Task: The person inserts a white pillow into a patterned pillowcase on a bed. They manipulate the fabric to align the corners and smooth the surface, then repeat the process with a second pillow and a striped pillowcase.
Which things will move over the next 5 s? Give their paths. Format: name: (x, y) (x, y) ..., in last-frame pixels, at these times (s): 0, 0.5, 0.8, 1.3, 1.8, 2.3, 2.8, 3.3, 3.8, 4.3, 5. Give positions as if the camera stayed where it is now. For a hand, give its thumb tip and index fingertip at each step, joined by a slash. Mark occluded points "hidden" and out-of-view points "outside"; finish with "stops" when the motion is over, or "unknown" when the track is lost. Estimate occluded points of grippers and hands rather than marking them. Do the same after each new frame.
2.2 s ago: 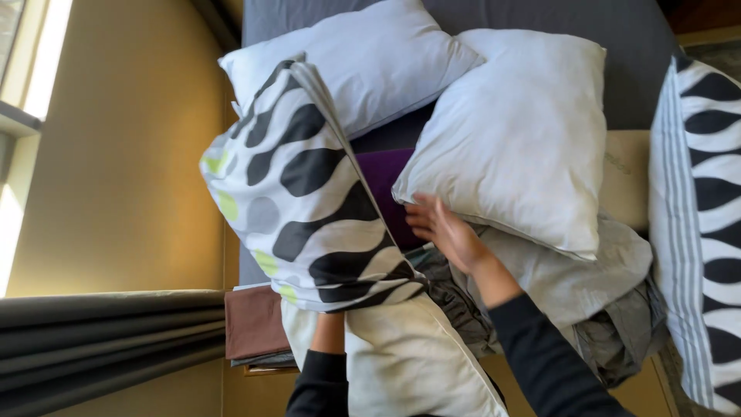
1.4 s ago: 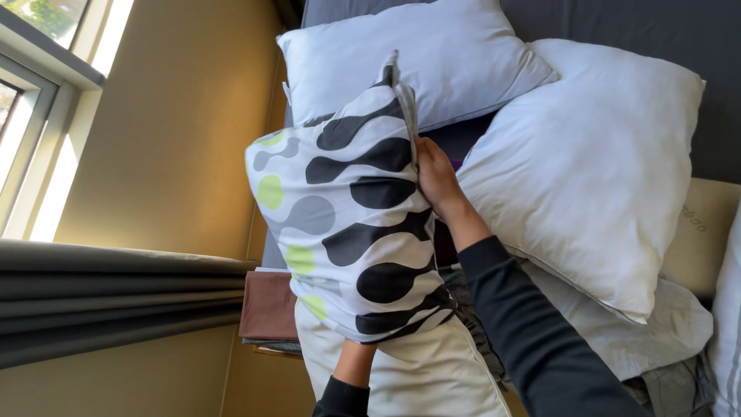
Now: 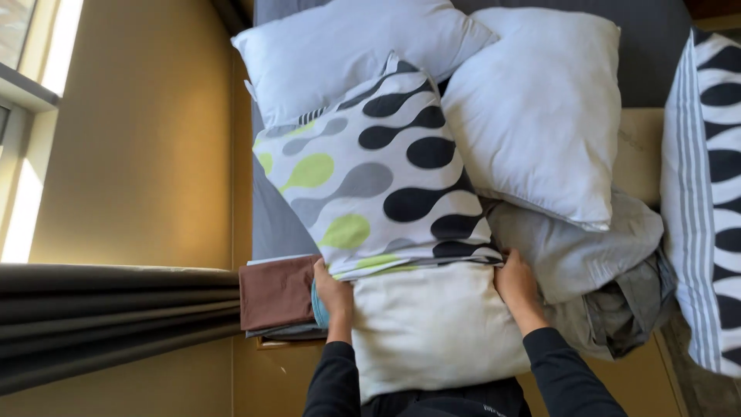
patterned pillowcase with striped back: (373, 180) (390, 176) (374, 200) (331, 211) (336, 200) (339, 180) (346, 210) (342, 220) (354, 223) (349, 182) (334, 219)
cream-white pillow: (423, 310) (429, 345) (428, 345) (413, 322) (418, 308) (417, 288) (438, 318) (439, 320) (442, 329) (433, 348) (435, 311)
left hand: (337, 271)/(327, 264) (413, 270)/(409, 258) (403, 304)/(396, 293) (334, 317)/(330, 300) (326, 318)/(315, 310) (314, 292)/(310, 280) (315, 329)/(304, 310) (380, 274)/(364, 244) (334, 308)/(315, 302) (420, 293)/(421, 281) (366, 353)/(357, 329)
right hand: (498, 263)/(506, 248) (386, 264)/(391, 241) (361, 275)/(362, 253) (404, 295)/(414, 277) (461, 230)/(456, 227) (468, 201)/(460, 201) (492, 224)/(492, 217) (443, 222)/(437, 218) (484, 247)/(477, 237) (408, 266)/(402, 242) (459, 246)/(477, 227)

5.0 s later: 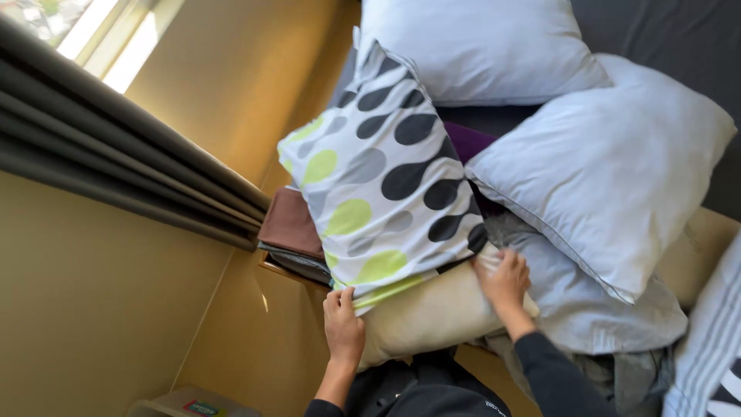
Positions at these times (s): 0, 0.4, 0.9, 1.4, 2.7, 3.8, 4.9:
patterned pillowcase with striped back: (376, 185) (373, 176) (397, 164) (410, 192) (390, 202) (431, 202) (451, 217)
cream-white pillow: (428, 307) (435, 300) (429, 287) (448, 306) (397, 317) hidden hidden
left hand: (351, 314)/(353, 289) (446, 230)/(431, 220) (434, 256)/(431, 246) (394, 300)/(372, 291) (339, 296)/(333, 301) (516, 361)/(503, 330) unknown
right hand: (475, 262)/(500, 253) (454, 216)/(442, 218) (487, 273)/(493, 272) (557, 258)/(560, 261) (429, 309)/(434, 298) (549, 329)/(527, 328) (547, 267)/(553, 258)

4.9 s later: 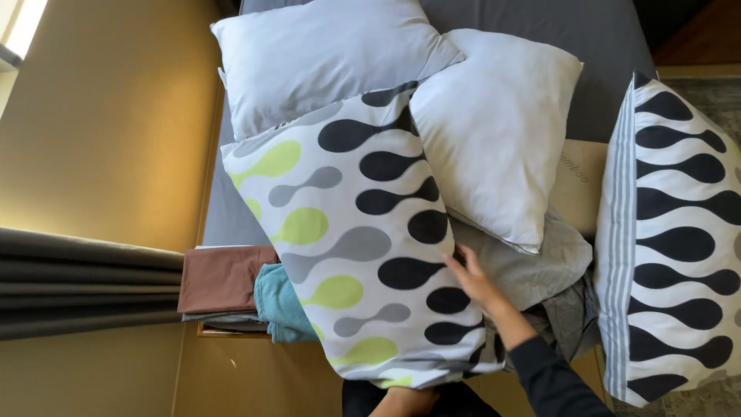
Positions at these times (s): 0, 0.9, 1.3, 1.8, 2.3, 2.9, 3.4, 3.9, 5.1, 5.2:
patterned pillowcase with striped back: (353, 237) (380, 262) (345, 264) (348, 269) (320, 277) (336, 273) (352, 258) (359, 252) (346, 211) (348, 219)
right hand: (448, 258)/(459, 245) (352, 248)/(376, 227) (560, 205)/(579, 207) (185, 306)/(180, 274) (143, 296)/(148, 282) (148, 307)/(153, 290) (160, 263)/(175, 245) (224, 256)/(248, 233) (466, 247)/(464, 233) (457, 266)/(451, 258)

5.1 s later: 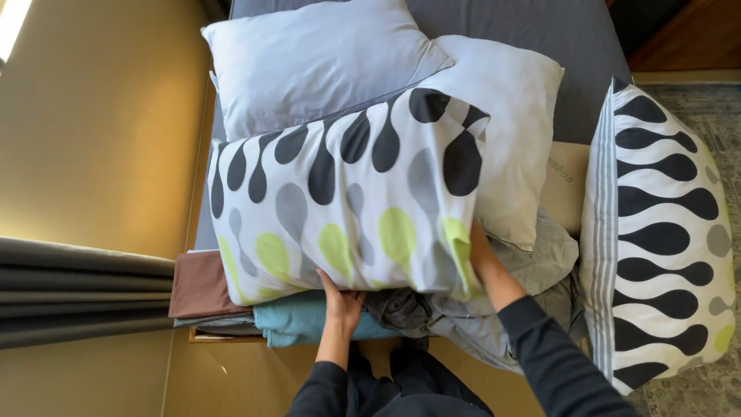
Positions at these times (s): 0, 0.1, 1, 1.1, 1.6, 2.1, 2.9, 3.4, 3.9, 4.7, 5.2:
patterned pillowcase with striped back: (345, 203) (348, 209) (311, 220) (321, 221) (244, 197) (188, 184) (138, 139) (234, 236) (129, 211) (353, 220) (336, 226)
cream-white pillow: hidden hidden hidden hidden hidden (133, 65) (80, 115) hidden hidden hidden hidden
left hand: (319, 273)/(338, 270) (304, 267)/(325, 255) (295, 300)/(249, 301) (331, 287)/(258, 291) (53, 284)/(21, 280) outside outside (135, 150)/(132, 142) outside (243, 248)/(226, 248) (462, 181)/(442, 168)
right hand: (465, 230)/(461, 218) (457, 248)/(451, 241) (408, 169)/(420, 143) (412, 148)/(443, 115) (403, 67)/(384, 69) outside outside (312, 217)/(314, 162) (378, 223)/(394, 211) (467, 188)/(496, 177) (473, 206)/(474, 220)

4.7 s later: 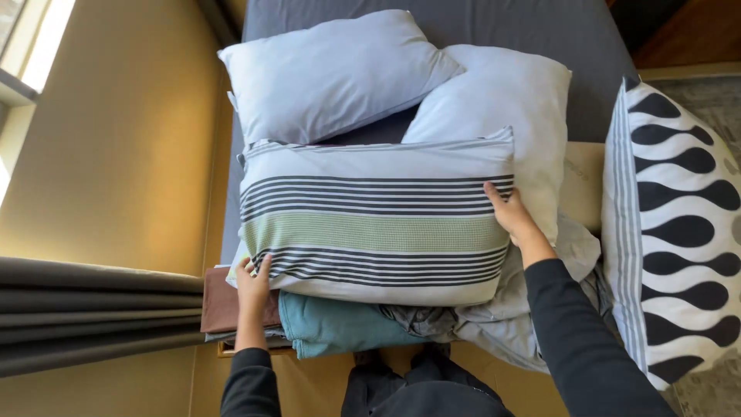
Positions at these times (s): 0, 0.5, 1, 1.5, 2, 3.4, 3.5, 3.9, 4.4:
patterned pillowcase with striped back: (376, 222) (362, 229) (375, 199) (389, 181) (390, 171) (388, 170) (385, 174) (385, 179) (383, 186)
left hand: (270, 256)/(253, 257) (486, 178)/(465, 166) (506, 174)/(503, 167) (489, 162)/(493, 154) (493, 134)/(483, 138) (497, 137)/(493, 127) (494, 139)/(493, 133) (495, 134)/(489, 127) (508, 149)/(504, 143)
right hand: (488, 184)/(516, 172) (496, 202)/(498, 215) (509, 169)/(512, 167) (506, 151)/(508, 148) (487, 146)/(490, 150) (510, 152)/(509, 154) (507, 153)/(508, 153) (489, 158)/(486, 142) (515, 169)/(517, 172)

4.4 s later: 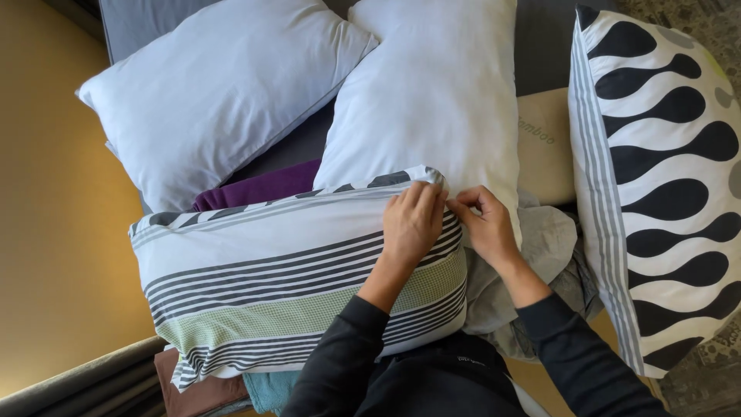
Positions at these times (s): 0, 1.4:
patterned pillowcase with striped back: (299, 278) (278, 256)
left hand: (441, 192)/(434, 184) (337, 113)/(329, 131)
right hand: (457, 201)/(460, 200) (439, 275)/(436, 276)

